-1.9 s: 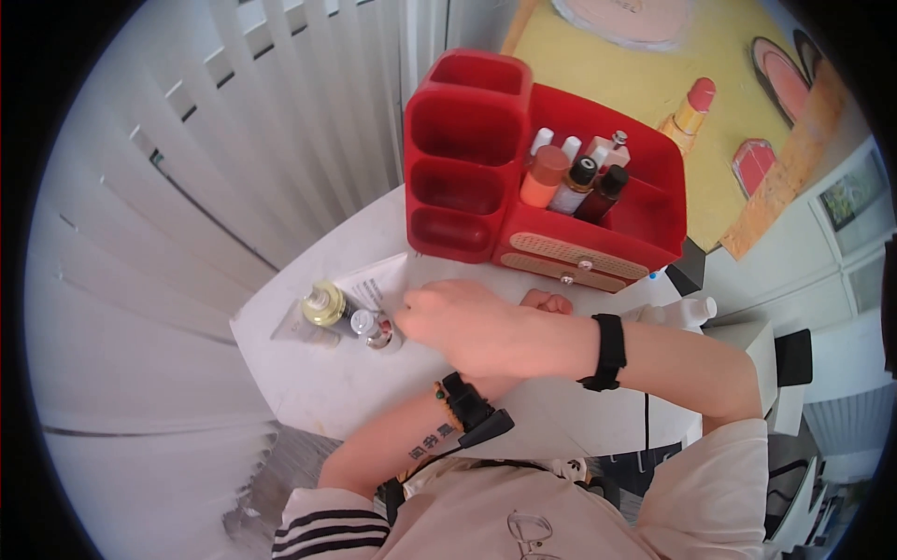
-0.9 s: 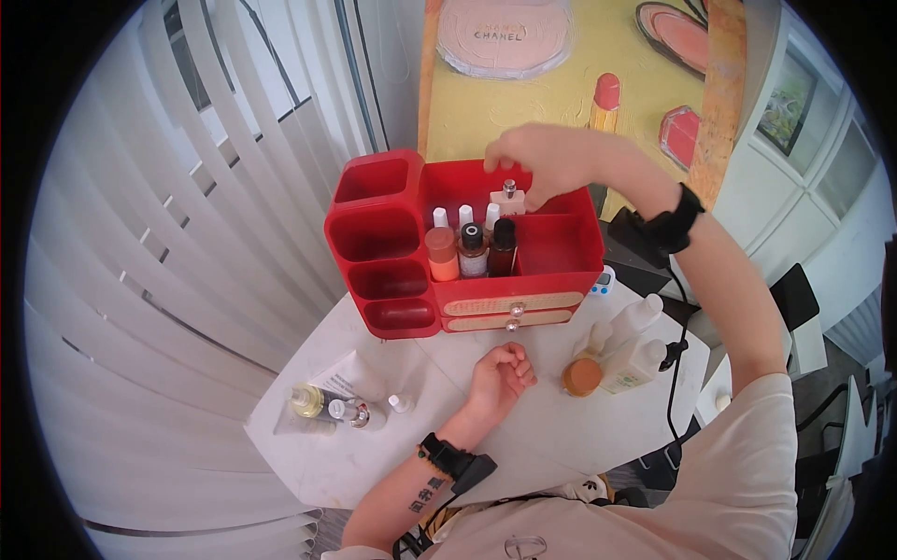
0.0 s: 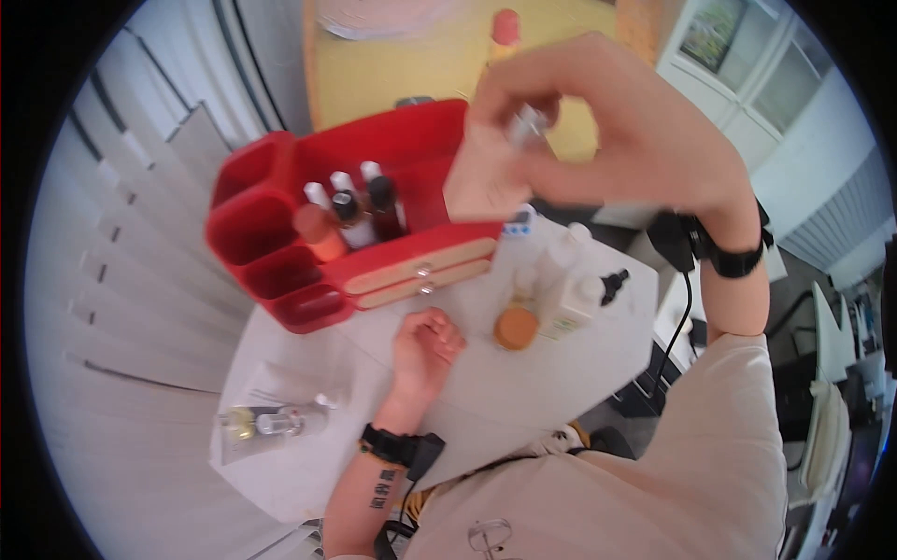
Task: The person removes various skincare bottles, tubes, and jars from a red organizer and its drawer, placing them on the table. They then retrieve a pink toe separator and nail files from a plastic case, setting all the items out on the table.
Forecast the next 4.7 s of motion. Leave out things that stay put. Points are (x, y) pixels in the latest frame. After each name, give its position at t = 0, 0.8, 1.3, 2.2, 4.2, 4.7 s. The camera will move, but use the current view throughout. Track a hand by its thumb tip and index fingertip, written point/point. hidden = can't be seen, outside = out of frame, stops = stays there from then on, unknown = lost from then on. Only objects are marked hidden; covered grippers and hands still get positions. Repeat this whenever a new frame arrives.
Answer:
pink rectangular perfume bottle: (491, 171) (621, 313) (626, 317) (602, 394) (646, 343) (653, 341)
right hand: (524, 165)/(503, 138) (632, 316)/(633, 305) (635, 322)/(636, 305) (639, 374)/(645, 345) (682, 287)/(625, 291) (662, 293)/(613, 262)

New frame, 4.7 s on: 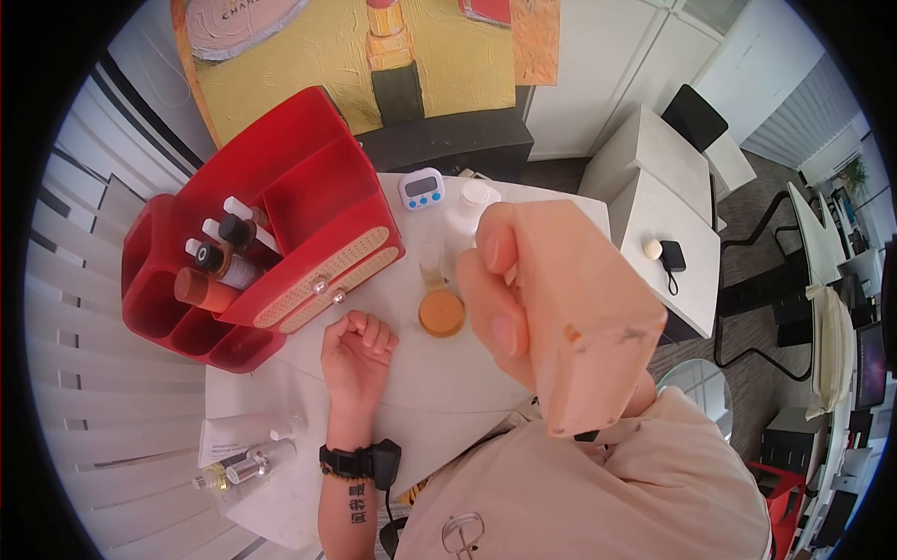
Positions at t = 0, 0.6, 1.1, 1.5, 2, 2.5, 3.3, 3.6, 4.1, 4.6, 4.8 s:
pink rectangular perfume bottle: (582, 315) (580, 321) (587, 320) (597, 301) (586, 306) (551, 378) (582, 283) (557, 256) (555, 250) hidden hidden
right hand: (561, 262)/(470, 238) (560, 268)/(473, 241) (571, 254)/(478, 241) (626, 187)/(525, 229) (633, 199)/(524, 222) (629, 406)/(533, 200) (579, 299)/(577, 250) (555, 272)/(557, 230) (563, 261)/(551, 208) (440, 338)/(453, 334) (317, 286)/(304, 302)

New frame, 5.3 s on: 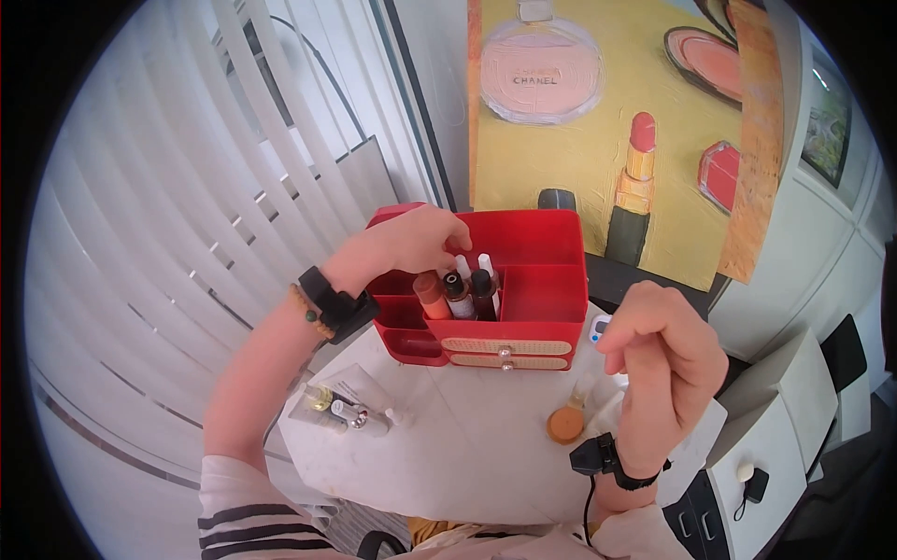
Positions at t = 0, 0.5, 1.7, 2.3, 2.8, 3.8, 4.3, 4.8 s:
pair of pink and clear nail polish bottles: (457, 263) (456, 265) (370, 287) (370, 457) (372, 439) stops
left hand: (449, 263)/(461, 247) (456, 276)/(466, 265) (339, 283)/(354, 266) (359, 463)/(364, 451) (367, 446)/(369, 435) (325, 408)/(346, 410) (482, 253)/(479, 245) (489, 262)/(479, 252)
right hand: (627, 343)/(609, 342) (674, 325)/(652, 331) (646, 338)/(624, 354) (553, 311)/(540, 326) (543, 314)/(530, 324) (581, 304)/(563, 314) (599, 311)/(640, 358) (621, 290)/(636, 343)

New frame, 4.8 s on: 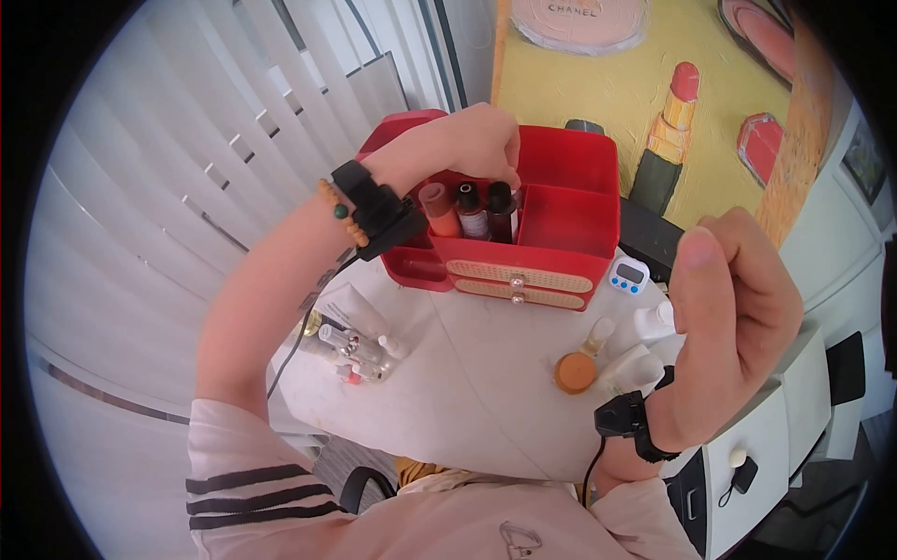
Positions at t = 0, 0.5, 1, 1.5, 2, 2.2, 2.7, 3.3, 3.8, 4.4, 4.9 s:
yellow nail polish bottle with white cap: (514, 193) (356, 279) (319, 377) (329, 372) stops
orange bottle with brown cap: (439, 210) (439, 210) (439, 210) (439, 210) (439, 210) (439, 210) (439, 212) (439, 214) (398, 319) (417, 315) (373, 272)
amber cleansing oil bottle with black cap: (471, 211) (471, 211) (471, 211) (471, 211) (471, 211) (471, 211) (471, 211) (462, 195) (473, 325) (532, 289) (482, 250)
left hand: (509, 178)/(498, 167) (311, 270)/(306, 244) (308, 379)/(302, 370) (319, 371)/(315, 363) (310, 372)/(303, 352) (323, 349)/(317, 324) (438, 216)/(467, 176) (449, 207)/(459, 176) (425, 402)/(452, 283) (398, 370)/(430, 203) (300, 211)/(390, 163)
right hand: (699, 219)/(702, 295) (691, 208)/(687, 279) (602, 197)/(620, 267) (576, 367)/(612, 359) outside/(600, 496) outside/(634, 511) outside/(735, 529) outside/(755, 513) (458, 391)/(481, 272) (442, 411)/(468, 243) (418, 402)/(402, 252)

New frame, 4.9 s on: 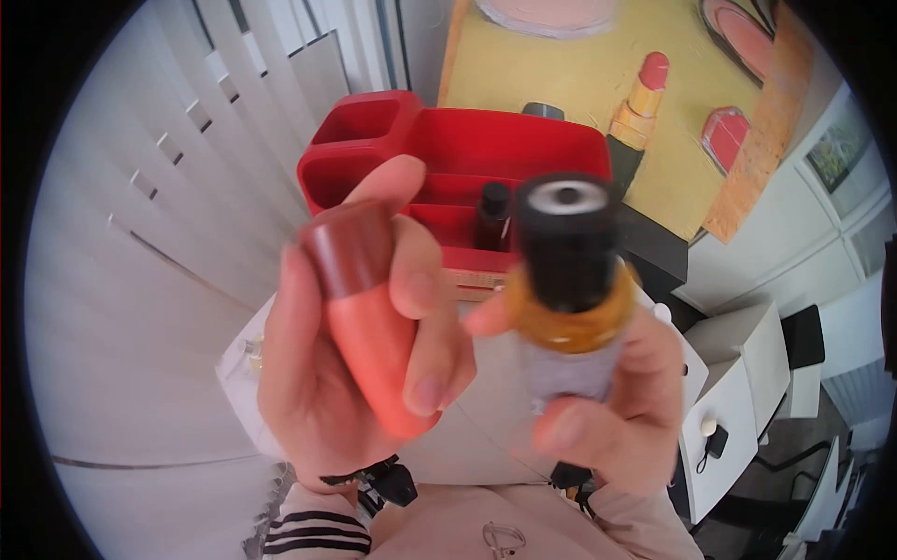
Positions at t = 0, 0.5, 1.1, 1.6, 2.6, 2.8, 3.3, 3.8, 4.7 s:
orange bottle with brown cap: (373, 319) (329, 350) (292, 347) (316, 359) (254, 294) (267, 298) (561, 383) (634, 471) hidden
amber cleansing oil bottle with black cap: (568, 308) (815, 452) (739, 467) (721, 356) (793, 446) (786, 418) (820, 512) (733, 425) (740, 473)
left hand: (264, 248)/(397, 164) (218, 272)/(380, 159) (204, 312)/(400, 161) (270, 284)/(423, 209) (178, 246)/(253, 144) (186, 243)/(263, 143) (594, 392)/(601, 322) (623, 481)/(645, 463) (685, 480)/(698, 452)
right hand: (512, 506)/(481, 331) (783, 430)/(822, 443) (699, 550)/(769, 452) (709, 502)/(806, 462) (779, 426)/(793, 378) (780, 479)/(824, 421) outside/(833, 493) (735, 430)/(788, 411) (762, 489)/(752, 383)

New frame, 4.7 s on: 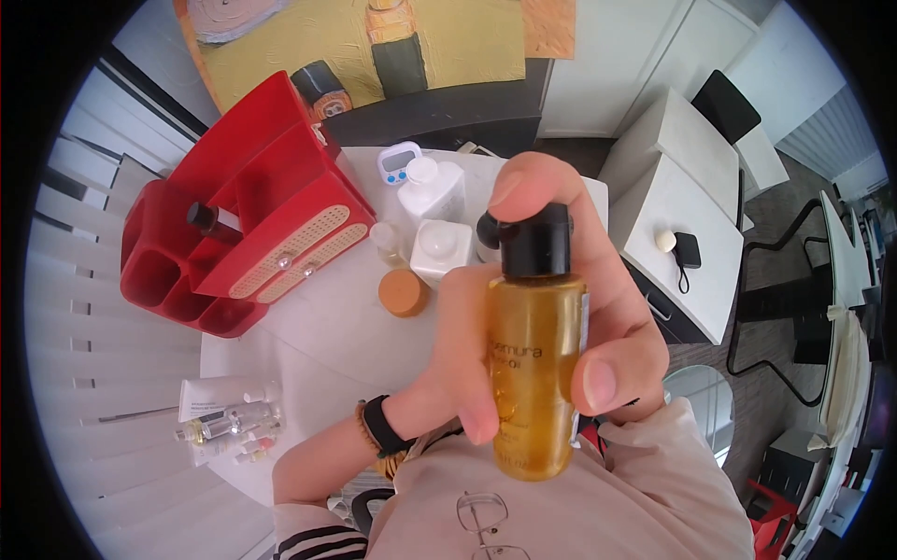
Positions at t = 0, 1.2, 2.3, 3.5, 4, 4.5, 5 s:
amber cleansing oil bottle with black cap: (535, 350) (153, 375) (156, 308) (157, 316) (160, 313) (233, 265) (163, 345)
left hand: (548, 359)/(565, 304) (265, 498)/(271, 399) (209, 446)/(236, 329) (274, 464)/(203, 375) (288, 475)/(200, 315) (166, 406)/(160, 336) (153, 442)/(215, 295)

